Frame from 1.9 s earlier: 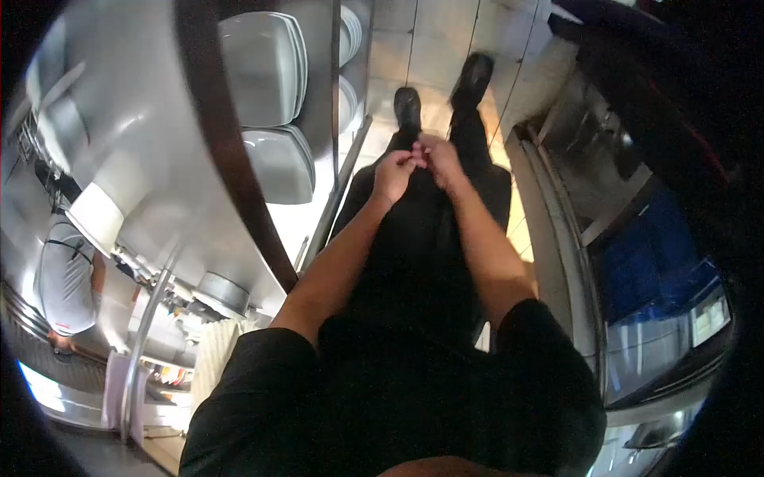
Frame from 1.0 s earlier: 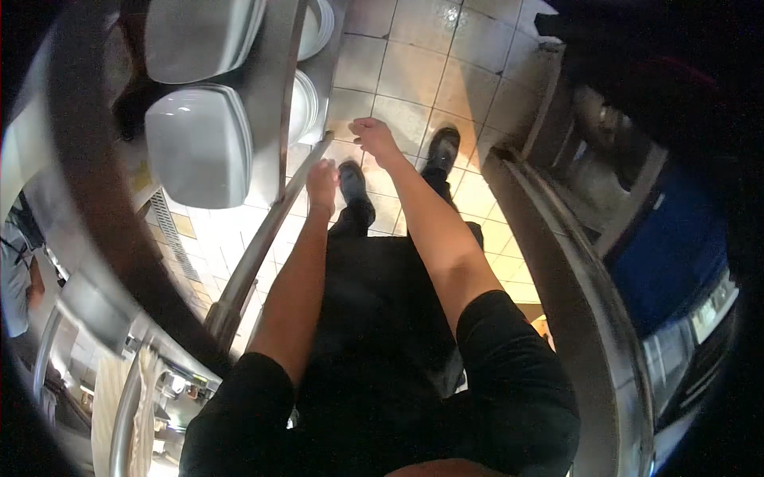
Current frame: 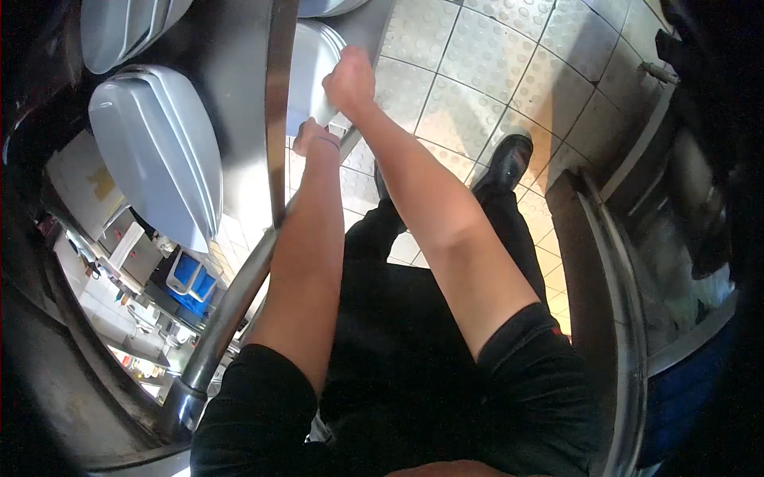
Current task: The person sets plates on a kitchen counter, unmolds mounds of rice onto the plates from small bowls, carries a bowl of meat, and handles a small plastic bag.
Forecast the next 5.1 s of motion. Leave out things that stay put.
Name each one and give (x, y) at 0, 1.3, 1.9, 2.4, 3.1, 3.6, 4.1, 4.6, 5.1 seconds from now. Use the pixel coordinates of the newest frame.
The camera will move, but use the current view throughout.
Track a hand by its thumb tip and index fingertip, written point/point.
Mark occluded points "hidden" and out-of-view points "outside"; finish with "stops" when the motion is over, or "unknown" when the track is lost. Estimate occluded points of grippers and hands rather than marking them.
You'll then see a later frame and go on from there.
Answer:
round white plate: (304, 74) (477, 170) (469, 160) (470, 158) (541, 199) (707, 325) hidden hidden hidden
round white plate: hidden (302, 73) (300, 69) (300, 69) (343, 81) (466, 454) hidden hidden hidden
left hand: (326, 120)/(319, 120) (303, 105)/(311, 112) (298, 105)/(303, 105) (286, 107)/(290, 102) (343, 144)/(342, 130) (380, 420)/(380, 371) unknown
right hand: (335, 74)/(343, 58) (525, 219)/(532, 180) (522, 193)/(520, 167) (523, 188)/(522, 164) (576, 255)/(589, 215) (676, 367)/(697, 323) unknown

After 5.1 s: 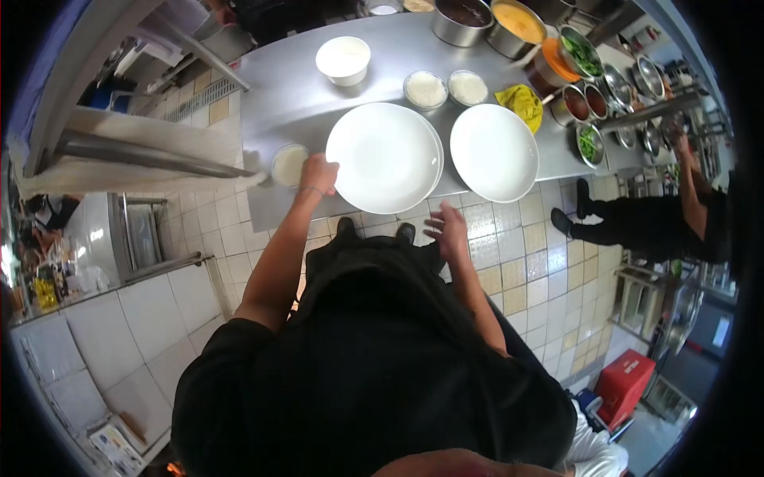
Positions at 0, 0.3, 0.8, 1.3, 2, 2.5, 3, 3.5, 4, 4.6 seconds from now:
round white plate: (382, 157) (362, 150) (275, 105) (271, 111) (279, 129) stops
small metal rice bowl: (291, 166) (291, 166) (291, 166) (291, 166) (298, 164) (267, 110) (272, 134) stops
small metal rice bowl: (425, 91) (425, 91) (425, 91) (425, 91) (425, 91) (425, 91) (425, 91) (418, 86) (401, 134) (387, 161)
left hand: (337, 164)/(332, 168) (316, 151)/(317, 154) (249, 137)/(252, 135) (269, 148)/(264, 159) (311, 182)/(270, 140) (288, 183)/(275, 156) (293, 199)/(281, 173) (338, 210)/(337, 199) (348, 191)/(347, 185) (349, 178)/(354, 178)
right hand: (446, 203)/(440, 207) (413, 191)/(409, 193) (427, 183)/(423, 185) (427, 181)/(425, 182) (326, 167)/(313, 176) (254, 125)/(269, 96) (428, 98)/(437, 103) (433, 95)/(435, 97) (404, 159)/(407, 154) (488, 95)/(490, 93)

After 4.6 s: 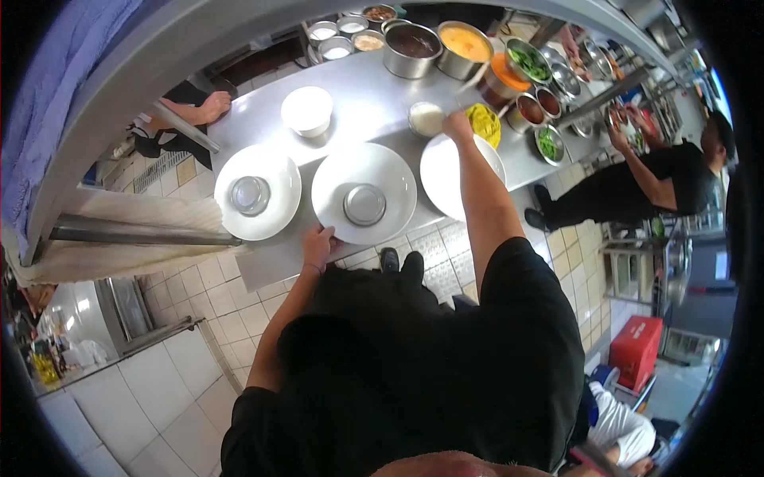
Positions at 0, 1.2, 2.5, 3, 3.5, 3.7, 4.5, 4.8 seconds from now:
small metal rice bowl: (426, 118) (422, 120) (456, 180) stops
left hand: (332, 228)/(336, 226) (332, 227)/(337, 230) (326, 237)/(329, 241) (311, 250)/(310, 241) (349, 228)/(349, 209) (347, 228)/(349, 208) (266, 208)/(241, 185) (264, 220)/(253, 208)
right hand: (447, 121)/(448, 118) (444, 127)/(446, 129) (453, 222)/(450, 223) (437, 218)/(443, 223) (375, 222)/(364, 207) (368, 219)/(361, 207) (367, 234)/(360, 208) (367, 233)/(361, 208)

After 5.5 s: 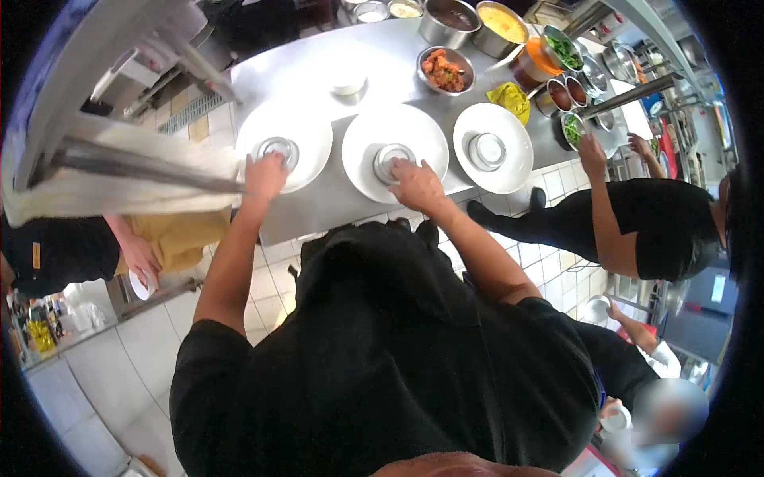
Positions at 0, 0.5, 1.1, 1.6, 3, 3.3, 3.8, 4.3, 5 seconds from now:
small metal rice bowl: (277, 155) (274, 157) (290, 186) (278, 227) (282, 218) stops
small metal rice bowl: (394, 163) (392, 165) (389, 165) (358, 187) (330, 209) stops
translucent plastic disc: hidden hidden (269, 157) (269, 157) (273, 153) (271, 163) (268, 183) (279, 217) (279, 217)
translucent plastic disc: hidden hidden hidden (378, 162) (386, 162) (380, 164) (359, 180) (323, 208) (336, 204)
left hand: (286, 171)/(281, 162) (282, 166)/(276, 165) (278, 184)/(278, 185) (264, 229)/(272, 236) (285, 159)/(266, 139) (279, 160)/(268, 139) (248, 182)/(263, 163) (271, 214)/(260, 205) (328, 191)/(324, 180)
right hand: (394, 190)/(394, 169) (399, 182)/(398, 173) (391, 178)/(388, 172) (364, 169)/(361, 173) (382, 181)/(389, 145) (377, 180)/(386, 143) (369, 174)/(360, 171) (337, 199)/(332, 182) (517, 165)/(515, 156)

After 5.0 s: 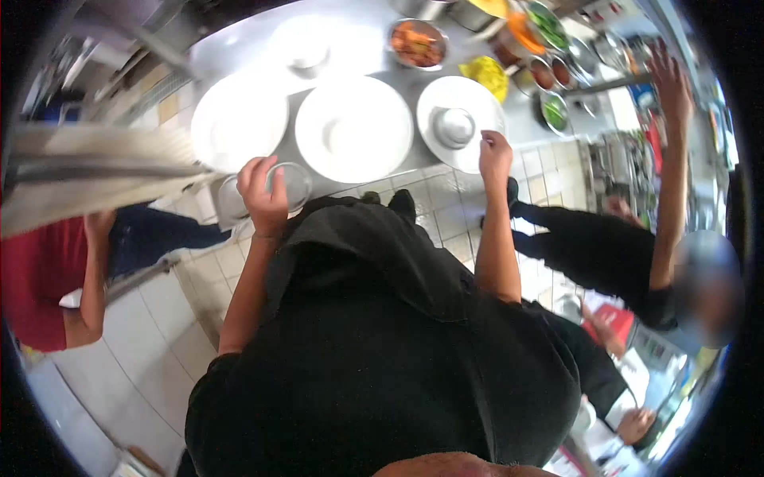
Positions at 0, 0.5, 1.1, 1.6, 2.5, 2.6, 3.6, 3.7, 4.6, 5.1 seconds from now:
small metal rice bowl: (289, 186) (289, 186) (289, 186) (289, 186) (289, 186) (289, 186) (289, 186) (289, 186) (289, 186) (244, 214)
small metal rice bowl: (454, 126) (454, 125) (457, 125) (459, 123) (282, 198) (274, 198) (234, 207) (241, 197) (245, 193) hidden
translucent plastic disc: hidden hidden hidden hidden (456, 121) (458, 122) (265, 174) (269, 175) hidden hidden
left hand: (279, 171)/(274, 160) (436, 166)/(441, 149) (452, 136)/(453, 134) (453, 133)/(456, 125) (258, 198)/(266, 204) (248, 201)/(259, 211) (217, 221)/(217, 224) (224, 211)/(218, 213) (220, 213)/(216, 208) (224, 230)/(216, 215)
right hand: (487, 142)/(485, 133) (466, 136)/(462, 129) (471, 141)/(463, 131) (486, 147)/(485, 142) (454, 122)/(464, 106) (472, 114)/(471, 108) (266, 164)/(261, 157) (270, 165)/(264, 158) (292, 196)/(302, 197) (242, 218)/(249, 206)

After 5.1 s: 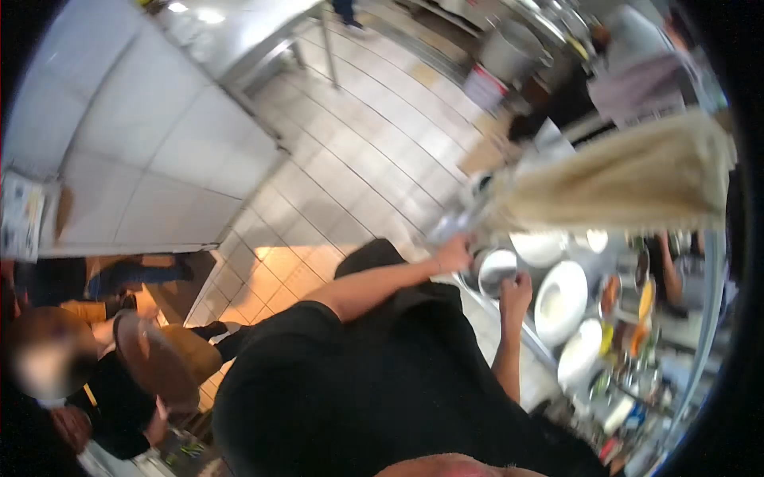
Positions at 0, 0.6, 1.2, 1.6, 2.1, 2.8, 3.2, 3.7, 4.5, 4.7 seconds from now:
stack of small metal bowls: hidden (405, 180) (336, 6) outside outside outside outside hidden hidden hidden
cream towel: (615, 179) (615, 179) (615, 179) (615, 179) (615, 179) (615, 179) (615, 179) (615, 179) (626, 184) (619, 164)
left hand: (469, 256)/(472, 239) (396, 180)/(402, 179) (358, 53)/(358, 53) (295, 11)/(303, 23) (247, 20)/(254, 26) (238, 41)/(240, 48) (261, 81)/(267, 88) (301, 149)/(306, 165) (546, 186)/(547, 179) (528, 173)/(523, 172)
right hand: (507, 281)/(512, 278) (430, 210)/(422, 193) (376, 69)/(373, 63) (309, 18)/(311, 21) outside outside (228, 24)/(234, 29) (234, 121)/(232, 133) (277, 279)/(273, 275) (314, 314)/(314, 311)

